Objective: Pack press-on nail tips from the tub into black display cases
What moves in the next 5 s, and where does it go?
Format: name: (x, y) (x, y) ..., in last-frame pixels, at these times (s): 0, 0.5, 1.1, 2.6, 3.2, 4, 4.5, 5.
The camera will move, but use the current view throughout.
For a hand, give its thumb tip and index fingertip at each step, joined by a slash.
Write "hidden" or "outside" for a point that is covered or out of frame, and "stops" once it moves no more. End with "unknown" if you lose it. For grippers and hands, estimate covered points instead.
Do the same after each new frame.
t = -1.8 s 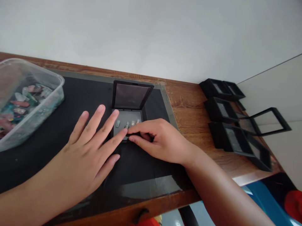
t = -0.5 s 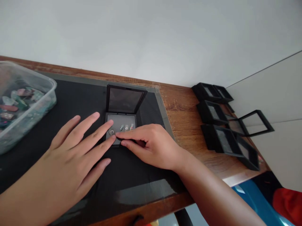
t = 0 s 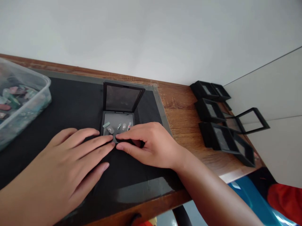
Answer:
grey nail tip with crescent charm: (110, 130) (110, 130) hidden (108, 150) (107, 152) (107, 149) stops
right hand: (116, 144)/(114, 140) (114, 142)/(109, 133) (117, 142)/(108, 141) (107, 154)/(107, 144) (109, 153)/(102, 148) (111, 153)/(103, 152) (108, 153)/(109, 157) (110, 150)/(113, 157)

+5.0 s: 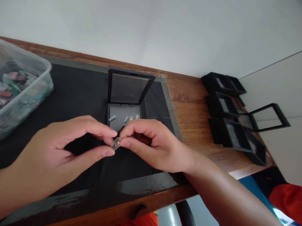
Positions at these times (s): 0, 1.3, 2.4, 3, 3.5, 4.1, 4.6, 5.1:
grey nail tip with crescent charm: (116, 144) (116, 124) (116, 121) (119, 116) (121, 119) (123, 117) (120, 110) (121, 110)
teal nail tip: (112, 118) (112, 118) (112, 118) (112, 118) (113, 118) (117, 111) stops
dark green rhinestone nail tip: (126, 119) (126, 119) hidden (129, 111) (127, 109) hidden hidden hidden
left hand: (111, 146)/(109, 140) (112, 123)/(115, 113) (117, 124)/(116, 119) (118, 119)/(113, 113) (113, 122)/(109, 119) (118, 114)/(113, 112) (118, 112)/(115, 109) (118, 113)/(117, 105)
right hand: (117, 143)/(120, 150) (128, 124)/(126, 115) (129, 111)/(122, 96) (132, 112)/(127, 106) (132, 109)/(127, 105) (123, 121)/(122, 117) (120, 113)/(121, 111) (128, 106)/(123, 103)

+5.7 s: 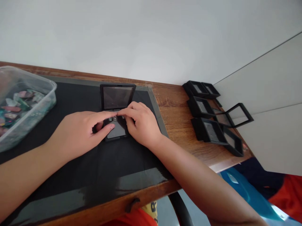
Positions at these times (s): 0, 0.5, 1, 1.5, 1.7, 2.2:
left hand: (111, 124)/(114, 116) (110, 124)/(108, 113) stops
right hand: (127, 113)/(116, 115) (128, 115)/(117, 116) (125, 116)/(117, 108) (115, 125)/(119, 112) (118, 120)/(117, 111) (121, 127)/(119, 116)

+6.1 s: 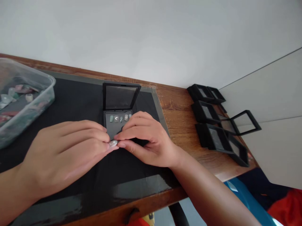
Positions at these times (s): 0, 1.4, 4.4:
silver-grey jeweled nail tip: (113, 144) (111, 131) hidden
left hand: (107, 142)/(105, 151) (109, 127)/(106, 131) (97, 116)/(111, 117)
right hand: (115, 143)/(116, 142) (123, 131)/(127, 138) unknown

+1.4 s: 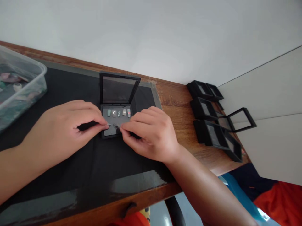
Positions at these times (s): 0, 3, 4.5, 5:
left hand: (106, 121)/(104, 126) (95, 109)/(109, 111) (98, 116)/(114, 119) (109, 127)/(116, 120)

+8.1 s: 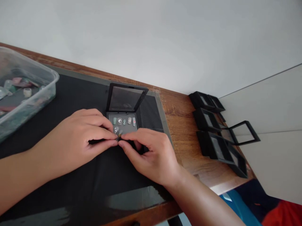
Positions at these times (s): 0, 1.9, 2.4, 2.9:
right hand: (120, 140)/(119, 140) (136, 130)/(133, 134) (132, 137)/(131, 134) (118, 158)/(117, 142)

